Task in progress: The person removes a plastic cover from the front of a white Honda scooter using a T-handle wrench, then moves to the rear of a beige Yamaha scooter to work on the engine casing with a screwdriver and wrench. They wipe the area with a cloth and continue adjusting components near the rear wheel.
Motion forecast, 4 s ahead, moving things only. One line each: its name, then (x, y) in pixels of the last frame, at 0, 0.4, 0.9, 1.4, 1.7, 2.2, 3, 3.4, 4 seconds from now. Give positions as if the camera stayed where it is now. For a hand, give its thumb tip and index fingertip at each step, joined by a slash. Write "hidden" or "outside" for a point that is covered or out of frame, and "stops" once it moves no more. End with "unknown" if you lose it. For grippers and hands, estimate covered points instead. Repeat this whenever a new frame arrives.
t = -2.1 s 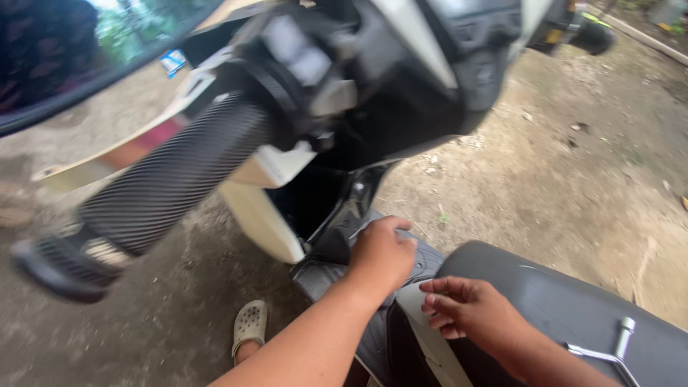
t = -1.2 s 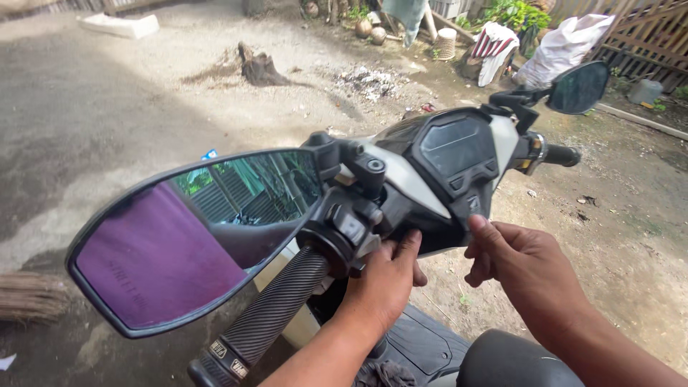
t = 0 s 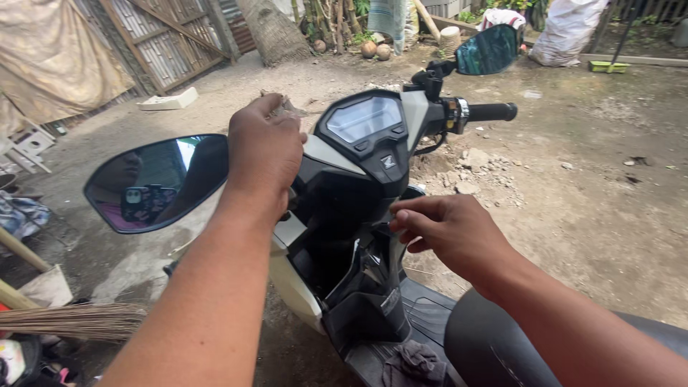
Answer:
scooter handlebar with dashboard and mirrors: (381, 147) (381, 147) (381, 147) (373, 145) (383, 130) (384, 129) (391, 145) (388, 149) (374, 148)
left hand: (294, 119)/(279, 98) (270, 73)/(276, 62) (218, 85)/(231, 107) (287, 130)/(296, 140) (300, 142)/(312, 143) (283, 145)/(296, 154) (269, 93)/(280, 99) (247, 106)/(255, 117) (252, 192)/(256, 192)
right hand: (400, 210)/(396, 209) (358, 174)/(364, 165) (353, 145)/(360, 158) (324, 157)/(319, 137) (328, 154)/(308, 132) (337, 146)/(341, 134) (355, 187)/(360, 188) (361, 200)/(376, 193) (389, 200)/(391, 203)

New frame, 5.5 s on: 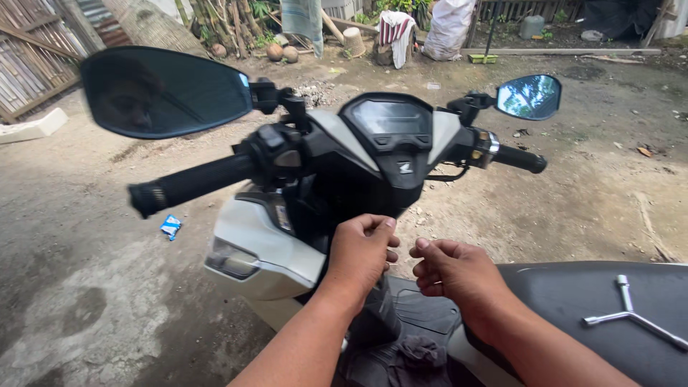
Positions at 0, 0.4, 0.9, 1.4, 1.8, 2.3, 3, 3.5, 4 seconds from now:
left hand: (392, 221)/(397, 226) (511, 283)/(509, 285) (544, 300)/(540, 314) (564, 306)/(557, 311) (580, 315)/(574, 320) (613, 330)/(608, 328) (609, 330)/(604, 328) (649, 315)/(641, 317) (628, 342)/(617, 321)
right hand: (421, 245)/(416, 261) (550, 256)/(542, 258) (560, 298)/(557, 309) (574, 315)/(580, 335) (599, 335)/(598, 343) outside outside outside outside

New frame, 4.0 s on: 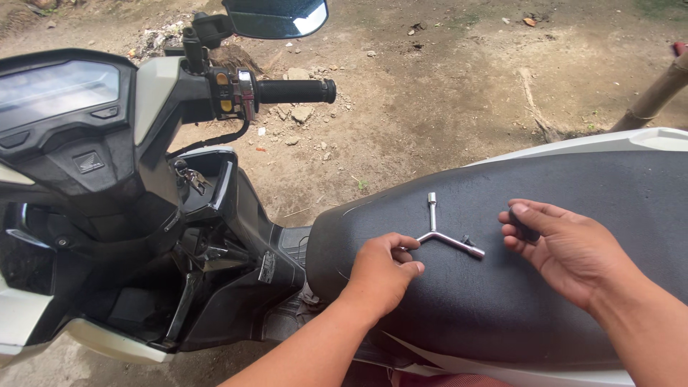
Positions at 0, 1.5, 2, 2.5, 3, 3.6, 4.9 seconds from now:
small black plastic hook: (522, 225) (502, 218) (456, 235) (447, 245) (431, 247) (386, 242) (314, 258)
small dark bolt: (467, 240) (466, 231) (455, 229) (443, 228) (430, 226) hidden hidden
left hand: (419, 267)/(416, 246) (475, 236)/(470, 227) (456, 219)/(450, 216) (443, 231)/(441, 227) (426, 222)/(424, 223) (390, 215)/(389, 220) (323, 220)/(321, 218)
right hand: (521, 204)/(506, 206) (497, 207)/(497, 205) (458, 216)/(450, 212) (457, 228)/(437, 222) (442, 226)/(421, 228) (401, 215)/(386, 219) (320, 224)/(319, 217)

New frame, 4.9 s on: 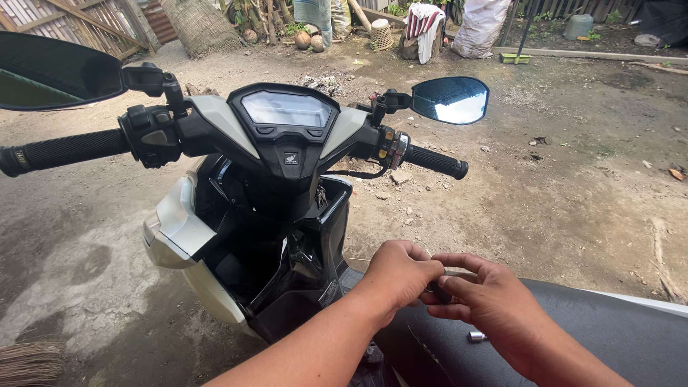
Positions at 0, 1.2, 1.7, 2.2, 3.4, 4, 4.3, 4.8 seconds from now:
chrome Y-shaped socket wrench: (480, 335) (480, 335) (533, 338) (531, 335) (592, 283) (590, 269) (556, 276) (595, 258)
small black plastic hook: (439, 290) (436, 290) (435, 291) (435, 297) (445, 278) (454, 280) (450, 269) (456, 265)
left hand: (437, 268)/(433, 265) (433, 274)/(437, 270) (430, 277)/(438, 274) (433, 284)/(442, 281) (438, 268)/(448, 260) (447, 268)/(455, 261) (445, 262)/(455, 251) (461, 256)/(446, 238)
right hand: (438, 269)/(433, 264) (504, 359)/(499, 318) (515, 348)/(510, 332) (521, 341)/(516, 336) (482, 285)/(472, 286) (480, 288)/(476, 275) (485, 280)/(468, 279) (490, 282)/(482, 272)

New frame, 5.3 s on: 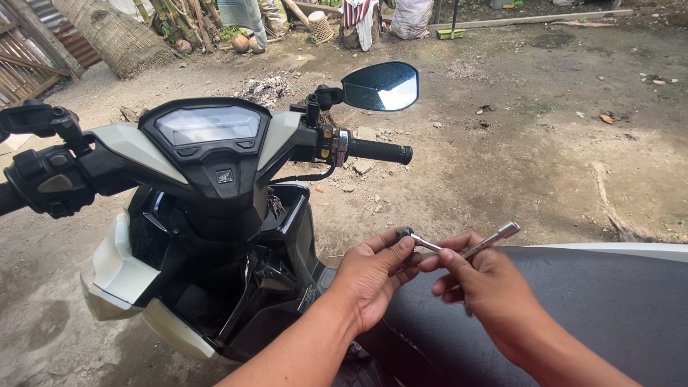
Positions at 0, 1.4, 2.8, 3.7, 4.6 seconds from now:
chrome Y-shaped socket wrench: (458, 258) (314, 280) (312, 283) stops
small black plastic hook: (405, 239) (286, 273) (282, 285) stops
left hand: (409, 240)/(412, 233) (289, 273)/(296, 277) (287, 286)/(294, 289) (285, 288)/(296, 285) (290, 284)/(297, 283)
right hand: (446, 246)/(440, 255) (301, 280)/(294, 271) (297, 282)/(296, 276) (309, 286)/(305, 300) (316, 276)/(312, 289)

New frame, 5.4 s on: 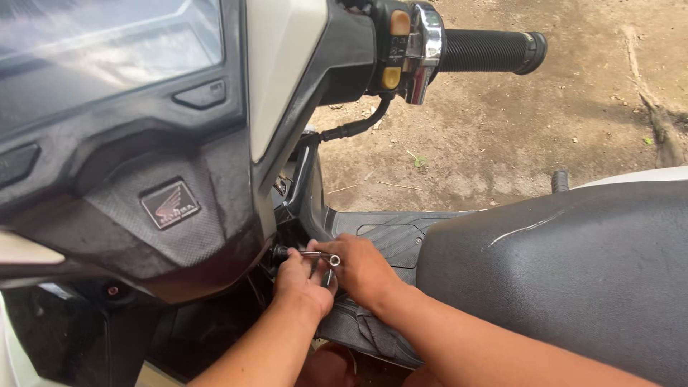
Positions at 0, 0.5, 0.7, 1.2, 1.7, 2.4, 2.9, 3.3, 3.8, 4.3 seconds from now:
small black plastic hook: (279, 255) (282, 249) (285, 251) (285, 247) (282, 244) (276, 249) (283, 247) (285, 245) (286, 246) (291, 246)
left hand: (293, 248)/(306, 241) (293, 262)/(299, 248) (280, 264)/(293, 253) (292, 258)/(309, 257) (287, 253)/(302, 239) (286, 257)/(287, 239) (286, 252)/(290, 234) (285, 257)/(292, 237) (286, 254)/(291, 236) (297, 250)/(304, 238)
right hand: (330, 268)/(319, 249) (324, 256)/(318, 245) (329, 253)/(317, 239) (321, 250)/(318, 263) (332, 266)/(323, 243) (321, 248)/(323, 254) (343, 259)/(343, 224) (331, 245)/(330, 242) (336, 240)/(343, 239) (332, 245)/(327, 253)

